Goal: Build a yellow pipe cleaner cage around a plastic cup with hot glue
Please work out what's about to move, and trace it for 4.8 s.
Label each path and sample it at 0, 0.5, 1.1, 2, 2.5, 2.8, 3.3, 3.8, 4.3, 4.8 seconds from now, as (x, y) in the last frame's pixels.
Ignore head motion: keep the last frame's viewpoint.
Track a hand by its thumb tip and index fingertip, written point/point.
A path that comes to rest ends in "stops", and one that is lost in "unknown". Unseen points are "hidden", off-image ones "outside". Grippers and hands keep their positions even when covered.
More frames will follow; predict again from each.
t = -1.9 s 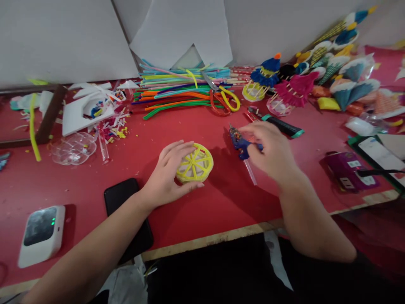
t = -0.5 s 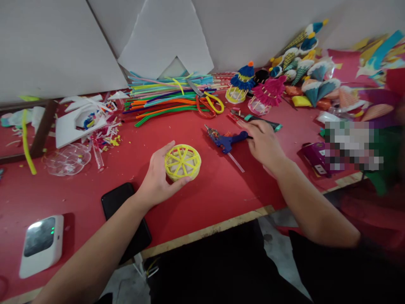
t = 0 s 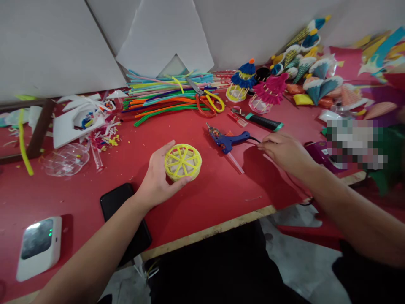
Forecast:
left hand: (189, 179)/(174, 145) (191, 180)/(175, 145) (190, 179)/(174, 145) (190, 179)/(174, 146) (184, 175)/(169, 144) (185, 174)/(183, 159) (175, 190)/(186, 188) (150, 186)/(148, 185) (172, 188)/(163, 188) (183, 205)/(172, 205)
right hand: (259, 148)/(257, 153) (257, 146)/(257, 152) (255, 142)/(257, 147) (254, 142)/(254, 146) (258, 138)/(255, 138) (208, 162)/(212, 157) (201, 201)/(190, 180) (255, 143)/(256, 147) (240, 155)/(239, 158) (192, 210)/(176, 214)

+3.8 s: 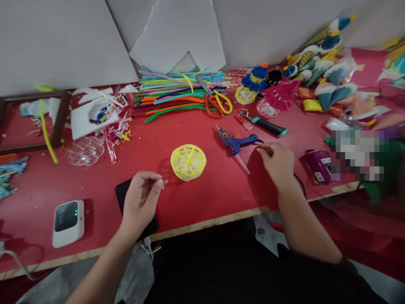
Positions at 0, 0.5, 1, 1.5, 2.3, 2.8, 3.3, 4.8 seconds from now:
yellow pipe cleaner cage: (189, 162) (189, 162) (189, 162) (189, 163) (222, 129) (202, 137) (233, 127) (225, 125)
left hand: (161, 181)/(160, 181) (180, 185)/(172, 184) (190, 200)/(180, 199) (164, 180)/(168, 177) (219, 217)/(221, 190) (207, 166)/(204, 171) (156, 167)/(141, 151) (202, 175)/(203, 156)
right hand: (258, 146)/(258, 150) (242, 159)/(241, 161) (197, 205)/(185, 207) (194, 155)/(203, 159) (238, 127)/(242, 134) (220, 132)/(226, 151) (250, 130)/(252, 144) (243, 127)/(245, 141)

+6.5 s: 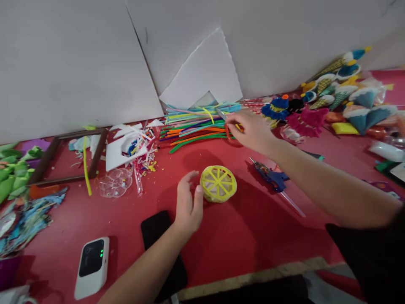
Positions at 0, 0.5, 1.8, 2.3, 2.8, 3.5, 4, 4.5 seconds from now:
long pale yellow pipe cleaner: hidden hidden (228, 77) (301, 85) (270, 152) (206, 106) (277, 200) (270, 202)
short yellow pipe cleaner piece: (209, 114) hidden (252, 110) (282, 168) (277, 162) (208, 118) (212, 135) (212, 135)
left hand: (197, 186)/(195, 173) (211, 206)/(208, 185) (232, 219)/(205, 176) (218, 198)/(201, 173) (217, 197)/(200, 172) (217, 199)/(202, 174) (210, 205)/(202, 181) (221, 203)/(220, 211)
right hand: (230, 127)/(223, 126) (183, 125)/(183, 119) outside (268, 99)/(266, 103) (275, 159)/(283, 161) (215, 114)/(212, 108) (245, 193)/(241, 194) (234, 197)/(227, 198)

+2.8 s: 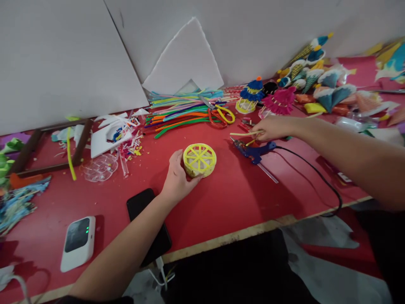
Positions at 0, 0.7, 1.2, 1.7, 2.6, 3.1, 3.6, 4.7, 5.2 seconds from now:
long pale yellow pipe cleaner: (248, 133) (184, 90) (246, 166) (240, 169) (242, 171) (239, 173) (233, 167) (226, 170) (233, 183)
short yellow pipe cleaner piece: (252, 139) (185, 99) (186, 112) stops
left hand: (200, 176)/(181, 152) (199, 177)/(183, 153) (191, 181)/(182, 160) (199, 175)/(199, 185) (204, 173)/(200, 173) (202, 168)/(198, 171) (199, 168)/(194, 172) (194, 166)/(187, 168) (195, 169)/(189, 161)
right hand: (253, 140)/(259, 140) (193, 97)/(190, 92) (220, 164)/(217, 167) (211, 169)/(205, 171) (212, 174)/(202, 174) (211, 176)/(199, 173) (219, 169)/(209, 175) (218, 169)/(212, 157) (220, 159)/(216, 161)

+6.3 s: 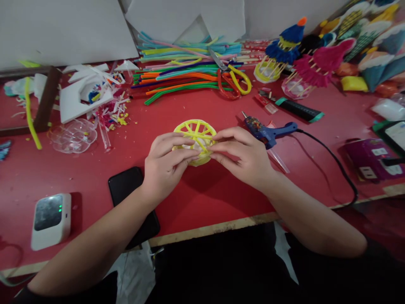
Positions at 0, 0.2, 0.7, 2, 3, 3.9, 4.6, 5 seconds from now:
yellow pipe cleaner cage: (196, 142) (197, 140) (196, 140) (194, 143) (179, 137) (182, 131) (188, 135) (190, 135)
blue hot glue gun: (269, 133) (269, 133) (269, 133) (269, 133) (269, 133) (307, 122) (249, 159) (247, 161)
long pale yellow pipe cleaner: (208, 149) (204, 150) (263, 168) (224, 142) (228, 146) (249, 162) (221, 144) (224, 145)
left hand: (194, 156)/(200, 155) (198, 159)/(201, 157) (195, 158)/(193, 141) (197, 163)/(184, 132) (153, 119)/(179, 123) (141, 121)/(166, 113) (183, 139)/(170, 113) (182, 138)/(171, 114)
right hand: (212, 155)/(206, 154) (208, 158)/(204, 160) (207, 155)/(199, 157) (222, 148)/(218, 154) (239, 140)/(227, 136) (263, 133)/(263, 123) (236, 160)/(234, 157) (237, 161)/(235, 158)

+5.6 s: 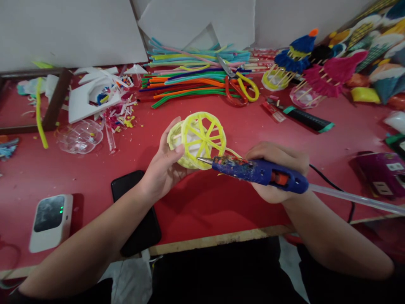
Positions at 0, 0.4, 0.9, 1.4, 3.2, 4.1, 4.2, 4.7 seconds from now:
yellow pipe cleaner cage: (197, 141) (198, 140) (197, 140) (195, 138) (188, 133) (188, 131) (192, 133) (206, 145)
blue hot glue gun: (261, 172) (261, 172) (262, 171) (264, 171) (275, 140) (286, 139) stops
long pale yellow pipe cleaner: (234, 154) (235, 154) (234, 153) (234, 153) (264, 174) (228, 149) (226, 147) (227, 164)
left hand: (189, 142)/(180, 119) (189, 143)/(179, 119) (189, 141)/(179, 119) (186, 141)/(177, 116) (171, 128)/(168, 117) (180, 145)/(168, 115) (189, 157)/(171, 114) (204, 169)/(188, 123)
right hand: (252, 175)/(249, 170) (252, 174)/(251, 170) (251, 173)/(252, 172) (250, 170)/(255, 172) (280, 145)/(273, 134) (230, 152)/(231, 155) (232, 145)/(232, 149) (222, 162)/(220, 171)

